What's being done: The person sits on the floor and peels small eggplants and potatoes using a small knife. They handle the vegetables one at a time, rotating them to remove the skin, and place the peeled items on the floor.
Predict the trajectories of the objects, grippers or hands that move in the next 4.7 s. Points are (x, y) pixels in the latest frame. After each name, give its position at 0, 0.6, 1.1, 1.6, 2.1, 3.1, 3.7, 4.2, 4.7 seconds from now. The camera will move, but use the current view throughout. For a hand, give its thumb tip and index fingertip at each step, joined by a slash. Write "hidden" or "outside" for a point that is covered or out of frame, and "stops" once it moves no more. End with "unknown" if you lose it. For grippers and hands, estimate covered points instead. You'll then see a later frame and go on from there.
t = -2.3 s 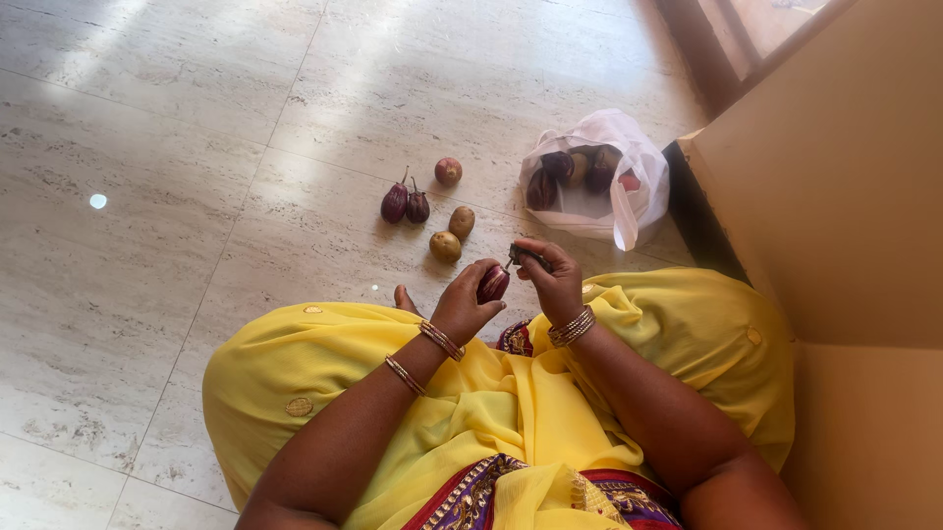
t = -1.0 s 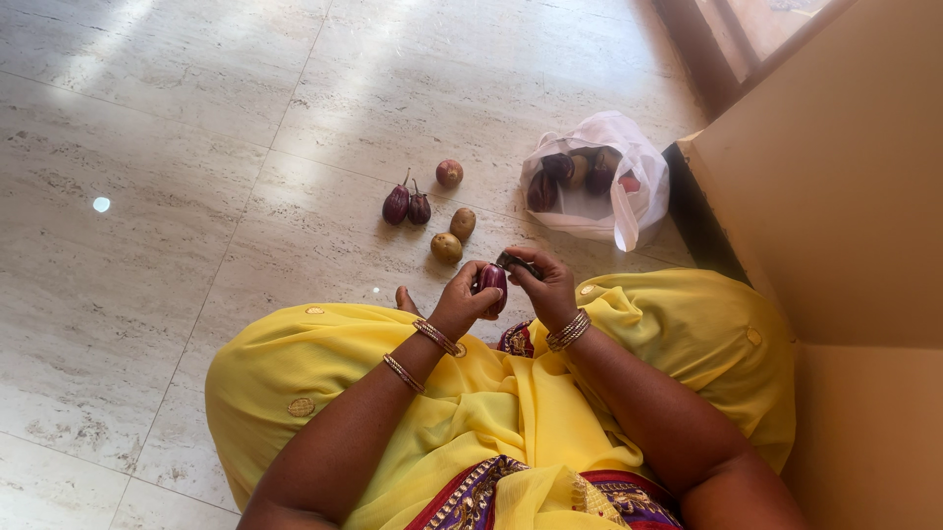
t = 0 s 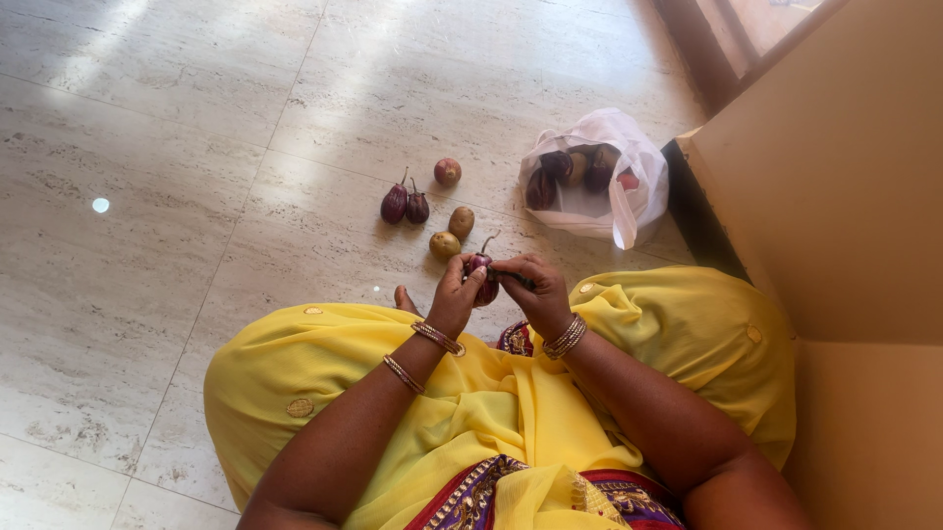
left hand: (482, 267)/(481, 257) (489, 272)/(474, 255) (493, 274)/(479, 258) (496, 280)/(484, 262) (495, 282)/(483, 264) (486, 276)/(474, 261) (485, 273)/(480, 258) (478, 270)/(473, 253) (479, 268)/(469, 254)

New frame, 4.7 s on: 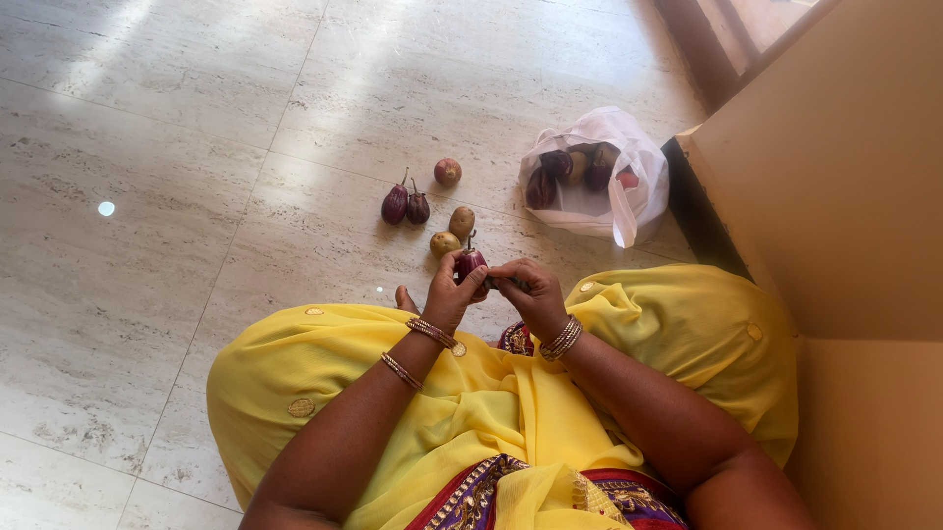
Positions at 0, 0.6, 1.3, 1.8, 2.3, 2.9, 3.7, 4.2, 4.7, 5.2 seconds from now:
striped purple eggplant: (471, 271) (479, 274) (488, 282) (487, 279) (489, 278) (485, 272) (483, 272) stops
small dark knife: (502, 281) (507, 278) (516, 270) (515, 268) (515, 265) (515, 267) (513, 271) (511, 273) stops
left hand: (482, 267)/(472, 253) (484, 266)/(480, 257) (493, 272)/(493, 268) (491, 277)/(488, 263) (490, 276)/(491, 264) (484, 270)/(485, 255) (494, 279)/(487, 260) (488, 273)/(487, 259) stops
right hand: (497, 283)/(492, 273) (501, 278)/(496, 269) (508, 268)/(503, 259) (509, 266)/(504, 257) (511, 264)/(506, 254) (510, 264)/(505, 256) (508, 270)/(504, 260) (506, 271)/(501, 263) stops

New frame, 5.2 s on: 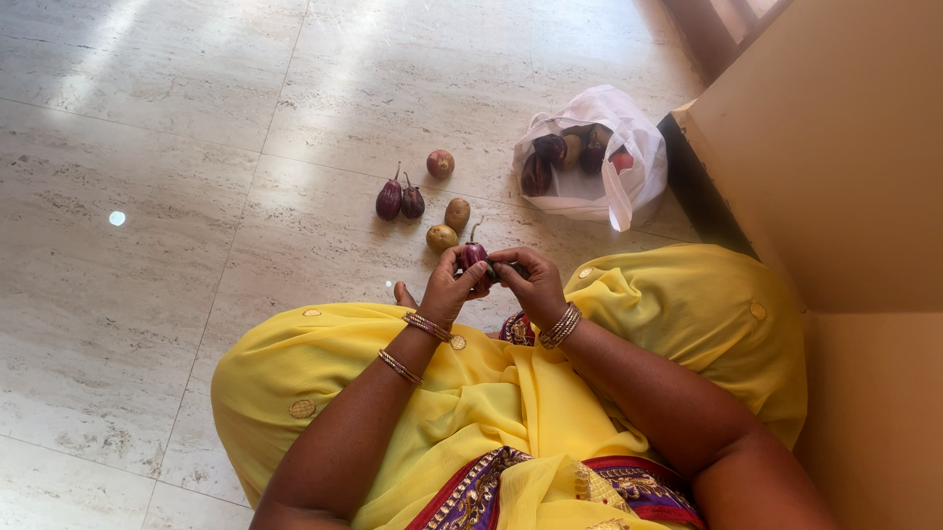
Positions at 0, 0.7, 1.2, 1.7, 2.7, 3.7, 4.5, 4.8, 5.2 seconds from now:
striped purple eggplant: (474, 264) (487, 272) (492, 279) (489, 280) (462, 265) (392, 241) (380, 234) (382, 231) (377, 241)
left hand: (480, 263)/(476, 251) (492, 274)/(491, 260) (491, 271)/(494, 261) (487, 271)/(487, 259) (462, 254)/(456, 248) (394, 234)/(387, 245) (389, 222)/(370, 234) (420, 206)/(404, 203) (493, 229)/(481, 224)
right hand: (498, 267)/(493, 260) (505, 254)/(498, 247) (509, 262)/(502, 250) (507, 264)/(502, 257) (494, 279)/(489, 276) (513, 261)/(508, 258) (584, 180)/(602, 154) (580, 172)/(602, 139) (573, 170)/(591, 154)

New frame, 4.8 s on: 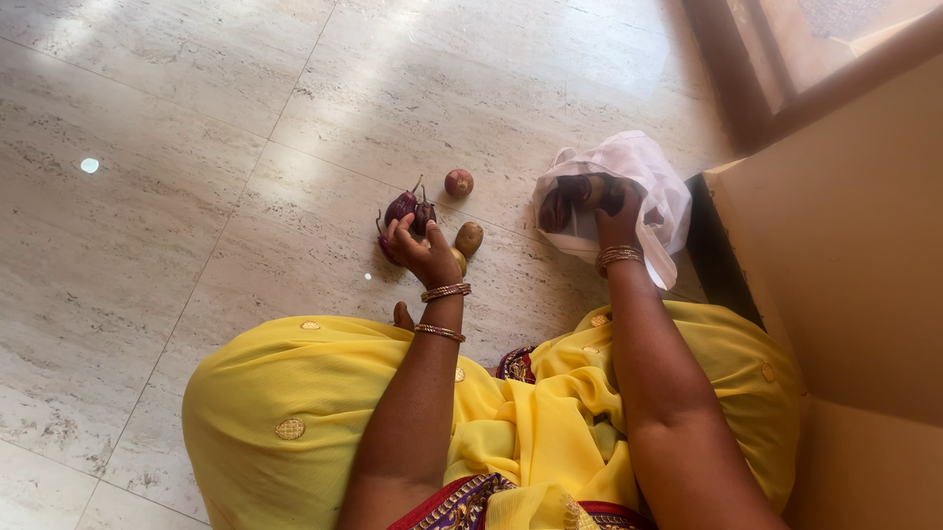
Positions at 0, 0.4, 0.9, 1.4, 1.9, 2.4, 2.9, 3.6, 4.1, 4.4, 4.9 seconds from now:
dark purple eggplant: (613, 197) (612, 210) (501, 282) (481, 314) (475, 299) (475, 305) (462, 305) (481, 313) (478, 306) (465, 301) (483, 309)
small dark knife: hidden hidden (551, 267) (530, 287) (510, 291) (502, 300) (495, 305) (509, 299) (504, 299) (494, 309) (502, 291)
left hand: (430, 224)/(414, 218) (501, 256)/(489, 248) (488, 249)/(507, 259) (481, 305)/(483, 286) (471, 295)/(474, 280) (474, 299)/(476, 286) (464, 288)/(465, 282) (485, 303)/(483, 284) (475, 296)/(475, 283) (466, 289)/(469, 279) (481, 298)/(480, 285)
right hand: (594, 208)/(621, 179) (589, 206)/(609, 193) (550, 259)/(534, 247) (529, 288)/(524, 272) (519, 303)/(509, 290) (513, 312)/(500, 302) (504, 318)/(491, 312) (519, 311)/(511, 299) (514, 311)/(506, 305) (501, 323)/(493, 320) (508, 306)/(502, 296)

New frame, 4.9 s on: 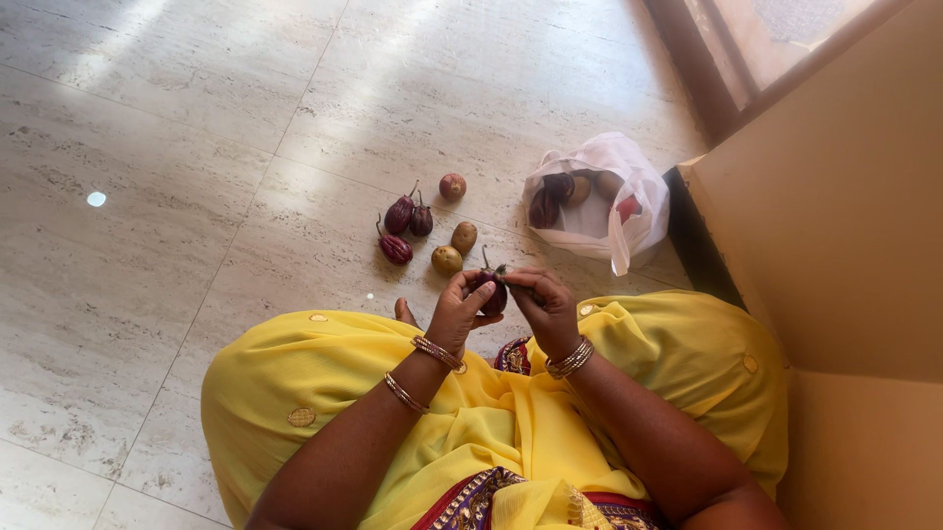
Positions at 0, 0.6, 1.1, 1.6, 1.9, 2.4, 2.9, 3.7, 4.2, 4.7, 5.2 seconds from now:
dark purple eggplant: (491, 291) (493, 297) (499, 293) (499, 296) (476, 280) (475, 281) (476, 278) (497, 294) (498, 290) (489, 289) (484, 286)
small dark knife: (508, 275) (509, 275) (521, 276) (520, 275) (502, 288) (500, 292) (498, 295) (520, 279) (523, 276) (514, 277) (509, 287)
right hand: (514, 289)/(508, 279) (514, 293)/(509, 281) (522, 284)/(520, 271) (525, 286)/(518, 273) (514, 299)/(503, 293) (509, 301)/(501, 297) (511, 303)/(500, 299) (523, 285)/(516, 276) (524, 283)/(520, 271) (518, 287)/(514, 277) (514, 291)/(510, 282)

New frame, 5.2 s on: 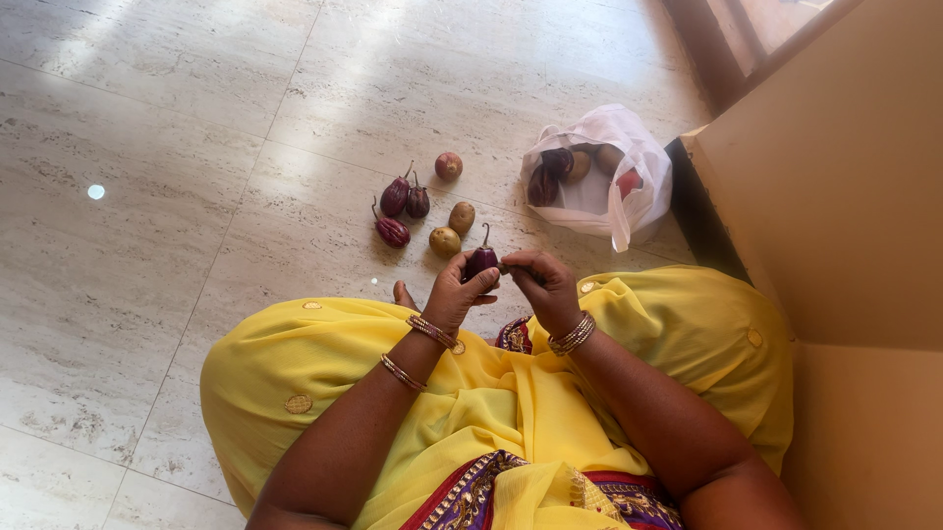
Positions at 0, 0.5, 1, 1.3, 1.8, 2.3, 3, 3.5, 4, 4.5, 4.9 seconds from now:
small dark knife: (507, 268) (503, 270) (503, 266) (504, 262) (501, 265) (510, 262) (522, 245) (532, 243) (516, 250) (489, 285) (504, 261)
left hand: (492, 271)/(489, 257) (487, 268)/(478, 252) (489, 268)/(478, 253) (490, 270)/(483, 252) (492, 274)/(477, 252) (510, 294)/(496, 266) (512, 302)/(494, 263) (512, 297)/(489, 262) (503, 291)/(496, 265) (473, 260)/(469, 250) (485, 268)/(487, 260)
right hand: (513, 271)/(507, 262) (511, 275)/(504, 265) (511, 273)/(504, 264) (510, 268)/(505, 262) (507, 273)/(501, 265) (517, 265)/(510, 256) (524, 258)/(517, 254) (532, 249)/(529, 239) (518, 260)/(516, 250) (493, 292)/(485, 284) (508, 269)/(504, 260)

